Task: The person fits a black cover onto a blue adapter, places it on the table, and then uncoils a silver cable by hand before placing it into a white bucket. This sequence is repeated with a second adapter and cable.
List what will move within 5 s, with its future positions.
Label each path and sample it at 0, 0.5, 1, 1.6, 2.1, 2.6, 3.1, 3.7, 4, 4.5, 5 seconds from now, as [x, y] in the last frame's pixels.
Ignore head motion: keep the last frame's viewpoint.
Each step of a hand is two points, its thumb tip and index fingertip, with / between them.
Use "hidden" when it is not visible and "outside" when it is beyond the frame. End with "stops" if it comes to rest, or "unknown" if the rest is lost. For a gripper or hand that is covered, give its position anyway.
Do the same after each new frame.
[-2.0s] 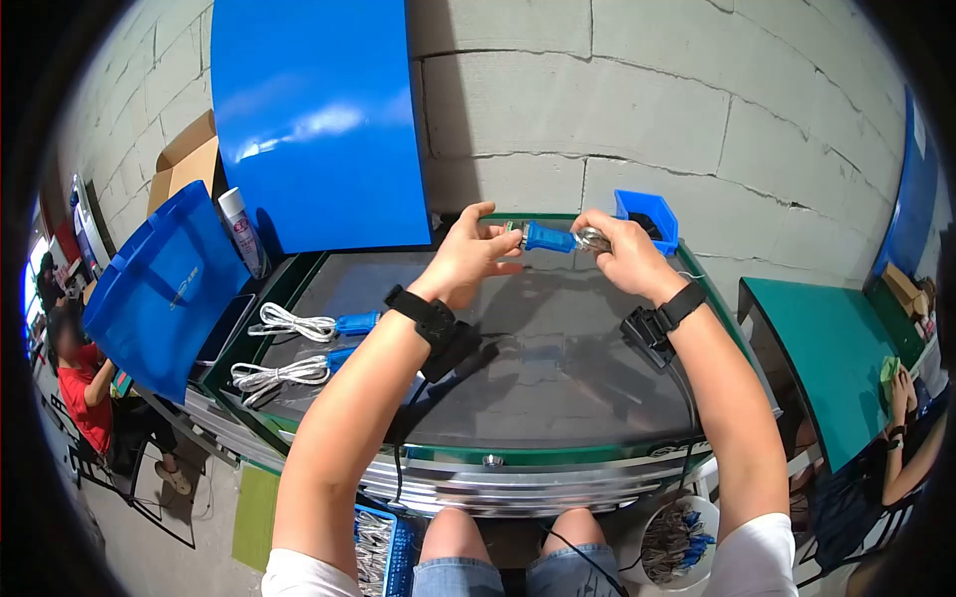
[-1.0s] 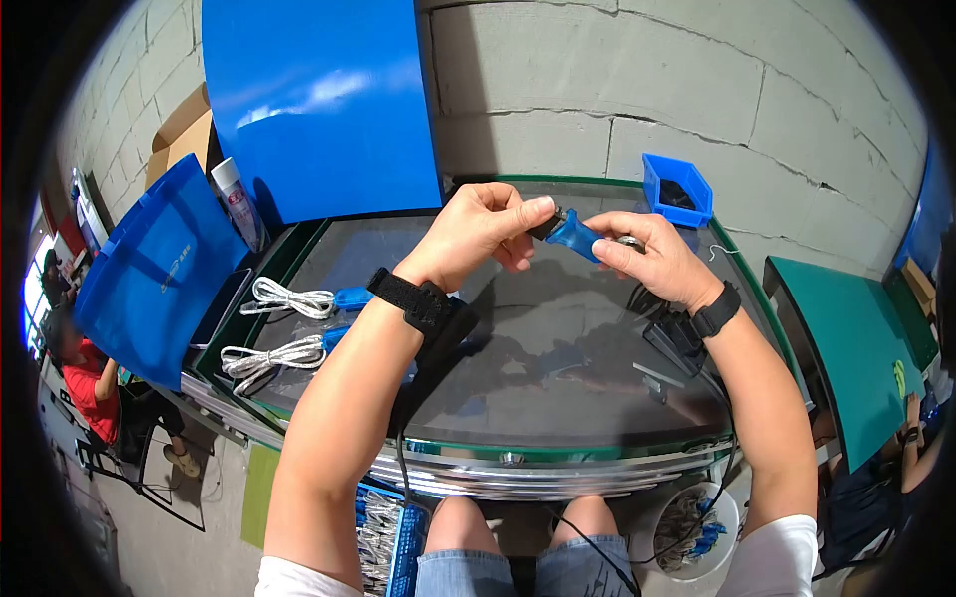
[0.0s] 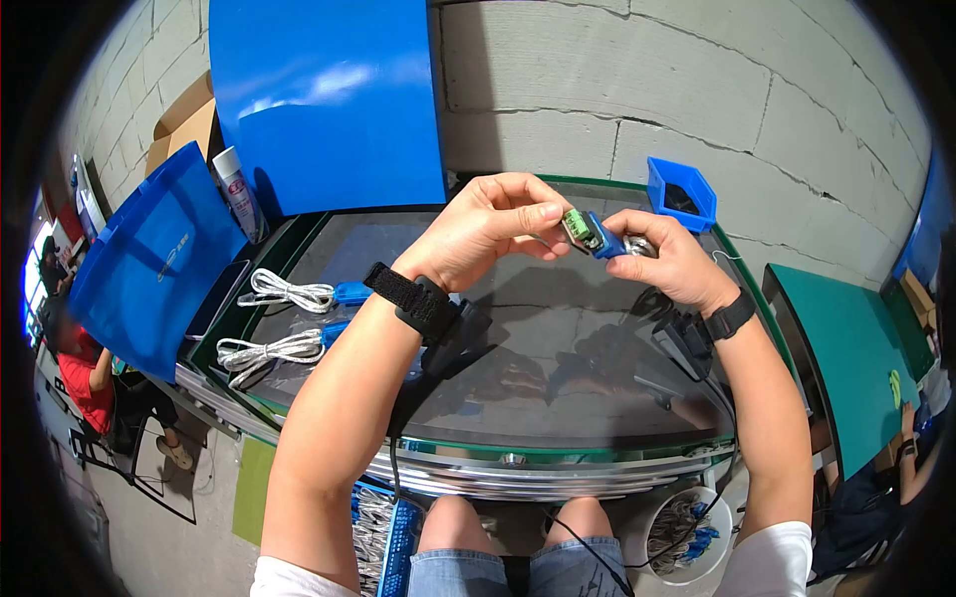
blue adapter with silver cable: [609, 243] [609, 234] [613, 231] [622, 249] [604, 234] [597, 237] [591, 245] [617, 225] [607, 241] stops
green and black terminal board: [580, 228] [570, 226] [572, 225] [601, 249] [558, 215] [551, 218] [543, 228] [520, 195] [563, 239] [564, 238] [557, 223]
left hand: [560, 203]/[564, 213] [565, 216]/[571, 201] [564, 219]/[574, 199] [574, 254]/[600, 217] [572, 228]/[560, 216] [557, 219]/[551, 216] [553, 226]/[547, 224] [510, 184]/[520, 177] [559, 231]/[570, 217] [560, 231]/[572, 216] [561, 224]/[561, 206]
right hand: [607, 261]/[598, 241] [602, 256]/[605, 222] [607, 251]/[603, 217] [600, 262]/[590, 239] [609, 255]/[598, 215] [598, 258]/[596, 225] [595, 268]/[591, 240] [614, 247]/[611, 215] [601, 265]/[592, 234] [596, 270]/[589, 238] [599, 262]/[591, 228]

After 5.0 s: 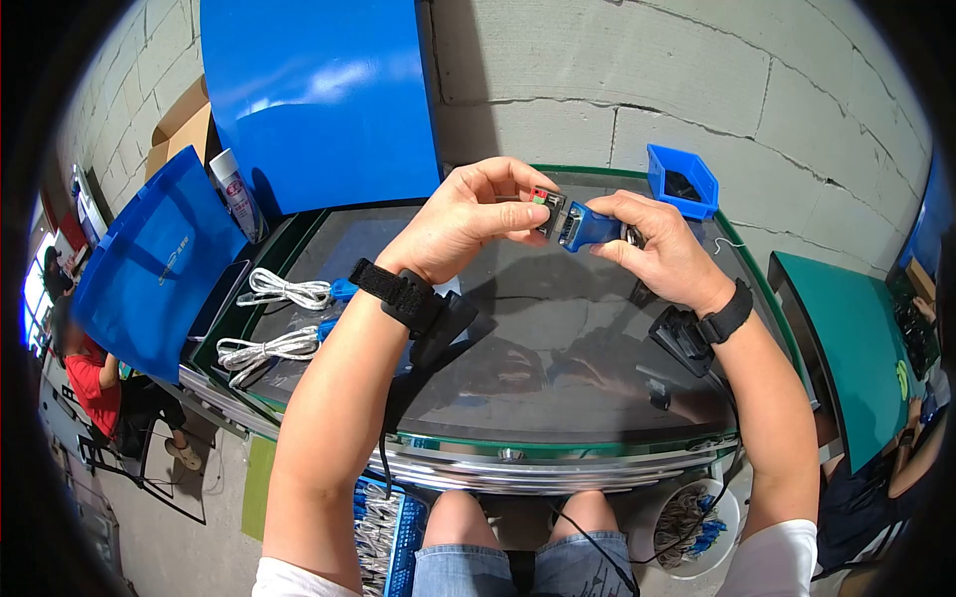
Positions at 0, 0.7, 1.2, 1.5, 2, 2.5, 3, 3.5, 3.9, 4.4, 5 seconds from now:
blue adapter with silver cable: [599, 228] [595, 229] [590, 222] [575, 220] [565, 209] [545, 218] [558, 218] stops
green and black terminal board: [548, 210] [546, 212] [546, 194] [517, 187] [507, 162] [447, 146] [454, 158] [448, 163] [455, 171] [434, 179] [432, 193]
left hand: [551, 211]/[552, 193] [553, 220]/[538, 202] [565, 209]/[554, 194] [553, 199]/[551, 189] [531, 163]/[526, 168] [540, 171]/[546, 184] [581, 214]/[563, 199] [560, 205]/[548, 209] [575, 230]/[561, 223] [561, 221]/[548, 219] [575, 245]/[555, 217]
right hand: [595, 250]/[586, 216] [597, 254]/[590, 212] [590, 251]/[587, 214] [594, 246]/[586, 205] [595, 247]/[592, 220] [589, 240]/[585, 183] [580, 243]/[576, 185] [591, 237]/[588, 194] [602, 220]/[594, 183] [614, 203]/[617, 215] [596, 228]/[572, 214]

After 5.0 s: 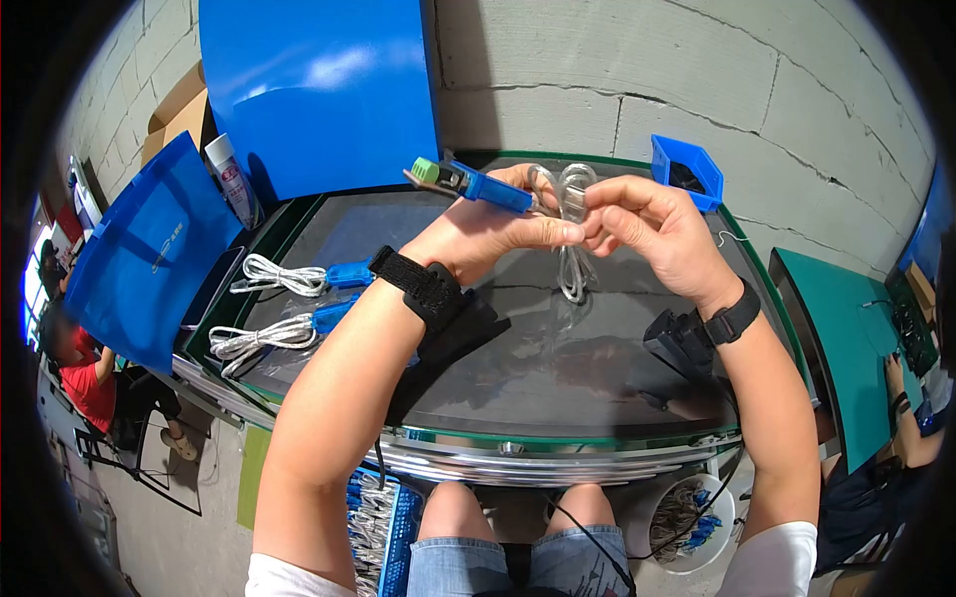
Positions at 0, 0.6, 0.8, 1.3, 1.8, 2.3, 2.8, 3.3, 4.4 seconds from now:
blue adapter with silver cable: [562, 209] [560, 209] [563, 212] [575, 216] [558, 199] [539, 184] [544, 187] [544, 188] [540, 195]
green and black terminal board: [433, 175] [439, 145] [435, 151] [451, 158] [448, 97] [431, 114] [414, 155] [436, 161] [457, 157]
left hand: [582, 231]/[561, 202] [580, 226]/[574, 193] [590, 238]/[580, 185] [600, 242]/[571, 174] [587, 207]/[576, 184] [567, 188]/[566, 192] [583, 225]/[567, 201] [568, 244]/[560, 202] [566, 245]/[565, 210]
right hand: [605, 214]/[579, 200] [602, 215]/[584, 178] [599, 220]/[578, 176] [609, 205]/[611, 194] [606, 197]/[602, 186] [607, 203]/[606, 183] [586, 244]/[571, 208] [591, 237]/[570, 215] [584, 242]/[562, 217]

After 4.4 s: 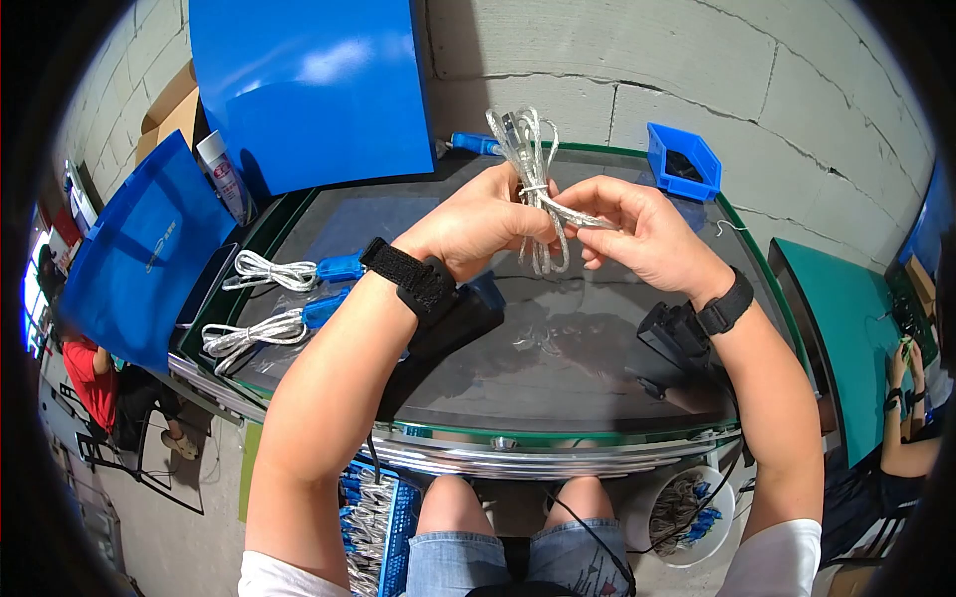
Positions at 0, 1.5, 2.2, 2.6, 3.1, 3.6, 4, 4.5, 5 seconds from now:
blue adapter with silver cable: [530, 182] [554, 191] [810, 181] [834, 467] [717, 519] hidden hidden hidden hidden
green and black terminal board: [444, 145] [477, 115] [808, 56] hidden hidden hidden hidden hidden hidden
blue adapter with silver cable: [290, 327] [290, 327] [290, 327] [290, 327] [290, 327] [303, 321] [364, 237] [567, 157] [557, 217]
green and black terminal board: hidden hidden [359, 299] [361, 300] [363, 302] [366, 303] [398, 130] [496, 114] [506, 209]
left hand: [558, 233]/[557, 198] [573, 262]/[575, 232] [579, 261]/[577, 215] [566, 245]/[569, 217] [514, 256]/[523, 213] [295, 331]/[308, 282] [361, 253]/[356, 227] [536, 124]/[518, 112] [515, 173]/[514, 192]
right hand: [576, 230]/[553, 205] [605, 190]/[575, 196] [794, 189]/[787, 154] [847, 458]/[854, 449] [726, 503]/[724, 508] [804, 437]/[814, 425] [841, 375]/[846, 353] [598, 193]/[586, 154] [565, 236]/[549, 188]

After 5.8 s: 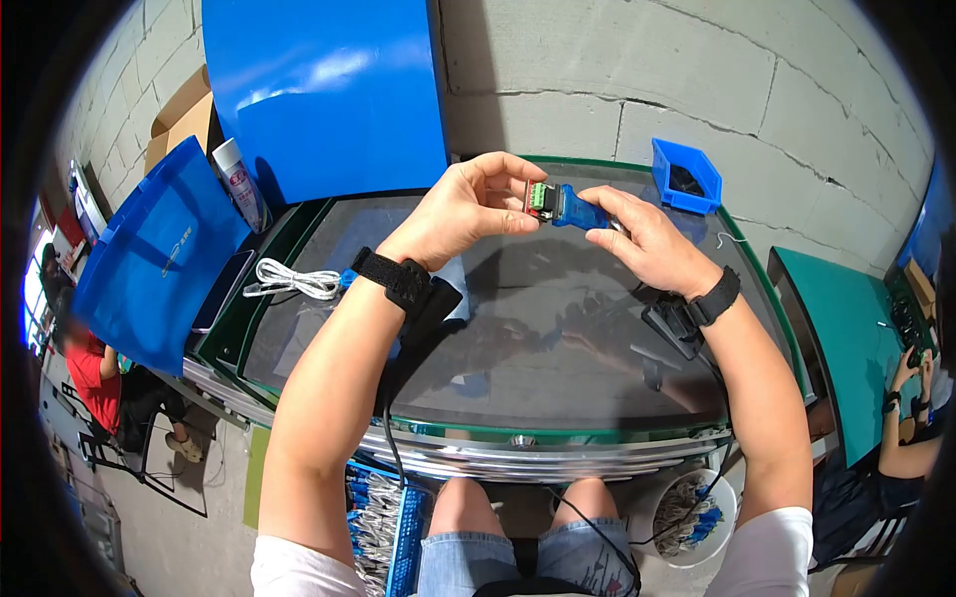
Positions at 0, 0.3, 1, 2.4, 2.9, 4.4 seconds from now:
blue adapter with silver cable: [587, 215] [584, 222] [587, 232] [591, 237] [584, 224] [588, 251]
green and black terminal board: [541, 200] [549, 199] [551, 211] [551, 213] [551, 202] [560, 266]
left hand: [541, 223]/[543, 181] [543, 206]/[536, 193] [543, 195]/[532, 208] [549, 210]/[524, 220] [543, 202]/[547, 186] [547, 259]/[556, 239]
right hand: [592, 237]/[583, 203] [592, 234]/[573, 224] [594, 223]/[582, 249] [596, 223]/[576, 246] [591, 233]/[577, 220] [587, 272]/[583, 247]

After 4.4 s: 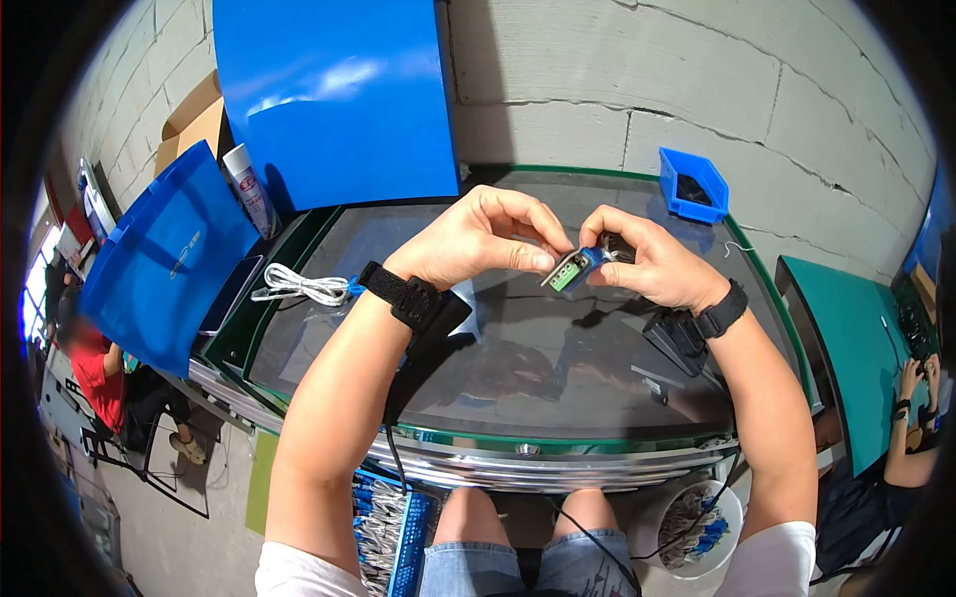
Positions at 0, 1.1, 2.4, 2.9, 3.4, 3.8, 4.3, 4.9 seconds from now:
blue adapter with silver cable: [595, 260] [595, 233] [583, 239] [594, 231] stops
green and black terminal board: [566, 275] [542, 210] [530, 223] [533, 211] [543, 224] [544, 214] stops
left hand: [553, 267]/[562, 247] [551, 209]/[547, 197] [525, 200]/[525, 210] [526, 187]/[539, 190] [542, 205]/[556, 204] [542, 202]/[548, 195] [547, 207]/[537, 193] [548, 213]/[539, 196]
right hand: [594, 281]/[589, 255] [590, 256]/[586, 217] [584, 266]/[584, 242] [596, 257]/[583, 220] [592, 260]/[576, 220] [595, 257]/[581, 216] stops

